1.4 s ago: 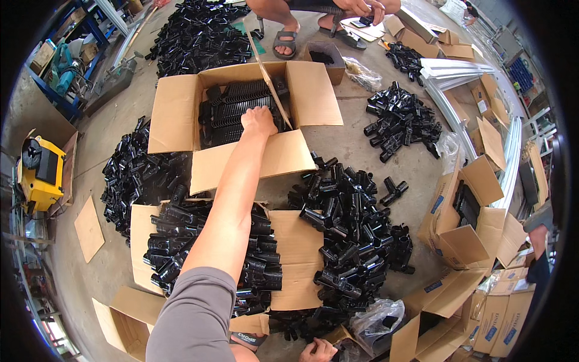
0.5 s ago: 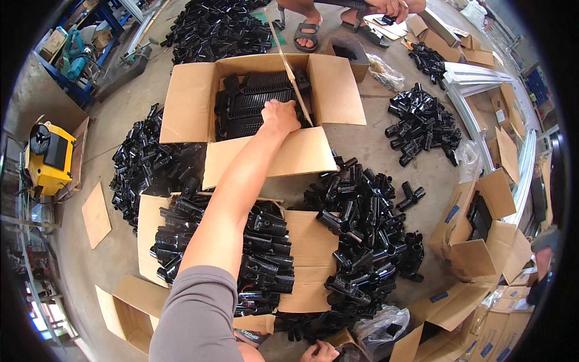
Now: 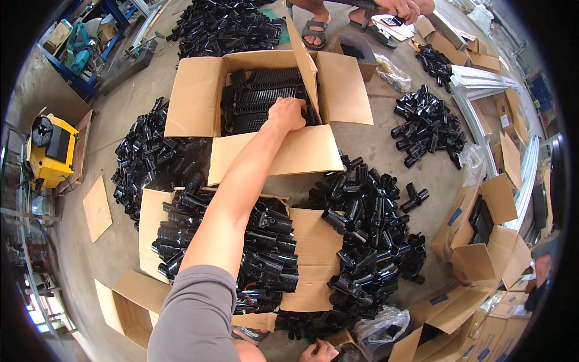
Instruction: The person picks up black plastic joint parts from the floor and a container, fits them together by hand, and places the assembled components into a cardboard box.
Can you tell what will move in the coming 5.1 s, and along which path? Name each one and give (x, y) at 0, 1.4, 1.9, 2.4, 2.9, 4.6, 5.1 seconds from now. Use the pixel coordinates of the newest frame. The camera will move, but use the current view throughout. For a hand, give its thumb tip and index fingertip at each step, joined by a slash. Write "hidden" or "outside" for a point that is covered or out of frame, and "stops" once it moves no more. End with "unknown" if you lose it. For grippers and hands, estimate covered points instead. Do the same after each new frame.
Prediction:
black plastic pipe joint: hidden hidden (304, 106) (303, 116) hidden hidden outside
left hand: (299, 118)/(304, 109) (299, 119)/(273, 112) (306, 115)/(296, 110) (308, 122)/(302, 113) (307, 126)/(308, 114) unknown
right hand: (316, 343)/(319, 339) (318, 343)/(321, 339) (317, 343)/(319, 339) (317, 344)/(320, 338) (310, 347)/(314, 343) (322, 342)/(327, 341) outside

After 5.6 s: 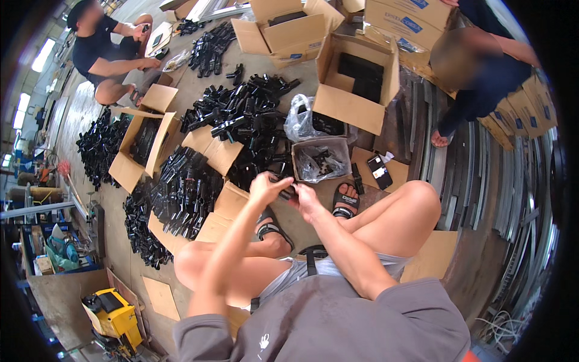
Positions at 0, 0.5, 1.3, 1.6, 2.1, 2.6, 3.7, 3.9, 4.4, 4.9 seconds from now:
black plastic pipe joint: (284, 189) (305, 214) (271, 159) (256, 154) (247, 158) (248, 154) (223, 144) (216, 147) (210, 154) (227, 156)
small black bolt: hidden hidden hidden hidden hidden hidden hidden hidden (222, 149) (244, 149)
left hand: (294, 182)/(278, 183) (306, 217)/(296, 214) (275, 176)/(273, 159) (262, 177)/(259, 156) (256, 181)/(250, 161) (256, 175)/(249, 159) (232, 149)/(222, 127) (227, 152)/(214, 129) (225, 165)/(204, 131) (245, 168)/(224, 133)
right hand: (295, 186)/(291, 187) (317, 202)/(318, 201) (277, 161)/(276, 145) (261, 163)/(261, 135) (250, 167)/(248, 139) (254, 152)/(251, 132) (339, 122)/(343, 117) (335, 122)/(338, 121) (234, 145)/(229, 137) (247, 150)/(244, 143)

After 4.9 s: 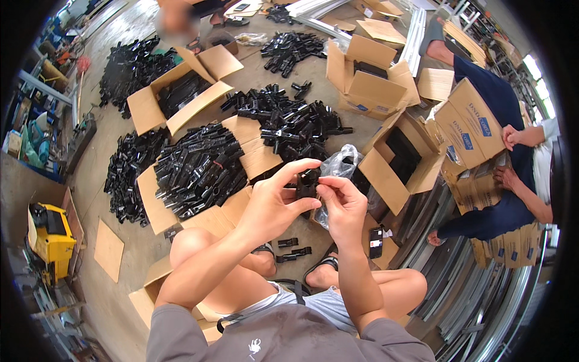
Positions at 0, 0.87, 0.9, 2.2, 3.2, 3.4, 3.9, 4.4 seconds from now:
black plastic pipe joint: (307, 185) (309, 186) (307, 188) (302, 169) (295, 165) (299, 168) (300, 161) (309, 162)
left hand: (317, 205)/(316, 162) (304, 184)/(293, 164) (302, 183)/(298, 171) (293, 171)/(304, 174) (291, 174)/(301, 172) (294, 176)/(302, 173) (299, 180)/(295, 159) (305, 182)/(301, 159)
right hand: (321, 186)/(321, 179) (318, 184)/(313, 179) (316, 185)/(311, 180) (330, 213)/(332, 211) (306, 179)/(310, 168) (309, 183)/(314, 171) (313, 177)/(316, 174) (320, 172)/(318, 177)

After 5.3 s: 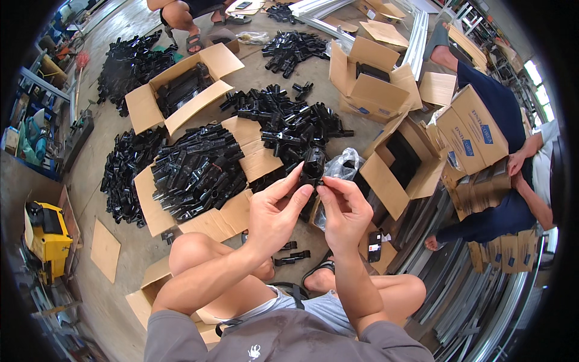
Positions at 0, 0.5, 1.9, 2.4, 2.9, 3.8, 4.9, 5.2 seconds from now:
black plastic pipe joint: (312, 169) (323, 173) (326, 174) (181, 136) hidden hidden hidden hidden
black plastic joint half: (289, 245) (289, 245) (289, 245) (289, 245) (289, 245) (290, 243) (322, 210) (327, 210)
black plastic joint half: (300, 255) (300, 255) (300, 255) (300, 255) (300, 255) (307, 247) (355, 217) (357, 213)
left hand: (309, 189)/(305, 164) (315, 194)/(311, 167) (316, 191)/(312, 171) (171, 137)/(183, 137) (106, 180)/(108, 185) (287, 247)/(286, 241) (322, 236)/(328, 212) (329, 236)/(335, 209)
right hand: (322, 189)/(326, 180) (335, 179)/(328, 190) (342, 180)/(327, 199) (331, 220)/(329, 228) (344, 214)/(342, 221) (310, 244)/(312, 240) (337, 222)/(342, 197) (340, 220)/(350, 190)

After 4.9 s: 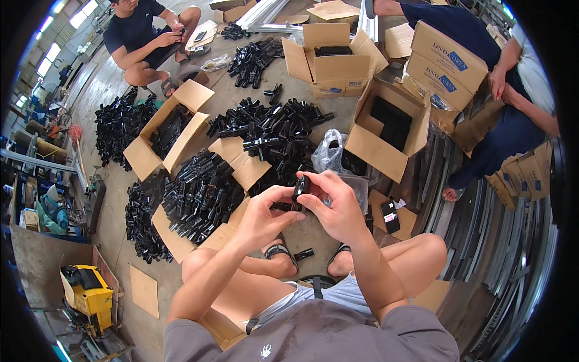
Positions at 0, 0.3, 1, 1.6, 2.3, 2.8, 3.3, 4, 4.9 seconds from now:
black plastic joint half: (298, 193) (297, 190) (277, 184) (284, 180) (260, 161) (255, 169) (258, 185) (265, 186) (270, 180)
black plastic joint half: (304, 186) (299, 181) (277, 178) (285, 171) (260, 154) (254, 164) (251, 182) (259, 182) (269, 176)
small black bolt: hidden hidden hidden hidden (345, 170) (280, 168) (283, 182) (283, 185) hidden
left hand: (301, 216)/(301, 192) (303, 213)/(303, 187) (292, 204)/(276, 164) (297, 195)/(285, 165) (275, 176)/(258, 146) (275, 189)/(254, 149) (278, 204)/(265, 167) (281, 203)/(265, 167) (264, 186)/(277, 183)
right hand: (301, 198)/(301, 174) (303, 195)/(303, 165) (349, 161)/(351, 163) (344, 166)/(345, 166) (346, 168)/(348, 166) (288, 171)/(290, 162) (285, 188)/(287, 177) (283, 192)/(284, 181) (280, 185)/(283, 177)

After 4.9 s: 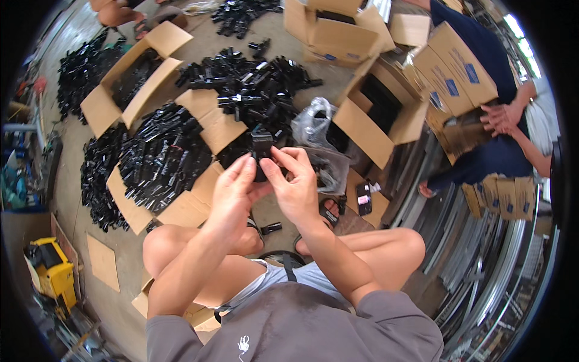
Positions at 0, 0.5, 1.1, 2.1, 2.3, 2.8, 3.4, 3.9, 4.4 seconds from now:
black plastic joint half: (261, 154) (266, 147) (258, 141) (258, 150) (267, 145) (262, 142) (262, 141) (260, 142) (264, 142)
black plastic joint half: (263, 149) (269, 144) (262, 139) (264, 145) (272, 141) (267, 139) (267, 138) (265, 139) (270, 139)
left hand: (252, 159)/(267, 156) (253, 148)/(267, 145) (251, 148)/(255, 141) (260, 164)/(253, 145) (268, 168)/(260, 147) (264, 166)/(255, 146) (263, 165)/(253, 144) (260, 165)/(253, 147) (260, 163)/(258, 150)
right hand: (270, 160)/(273, 149) (319, 177)/(318, 174) (316, 166)/(320, 163) (273, 153)/(278, 153) (282, 148)/(283, 155) (280, 159)/(281, 145) (278, 163)/(282, 149) (277, 163)/(280, 152) (279, 164)/(282, 154)

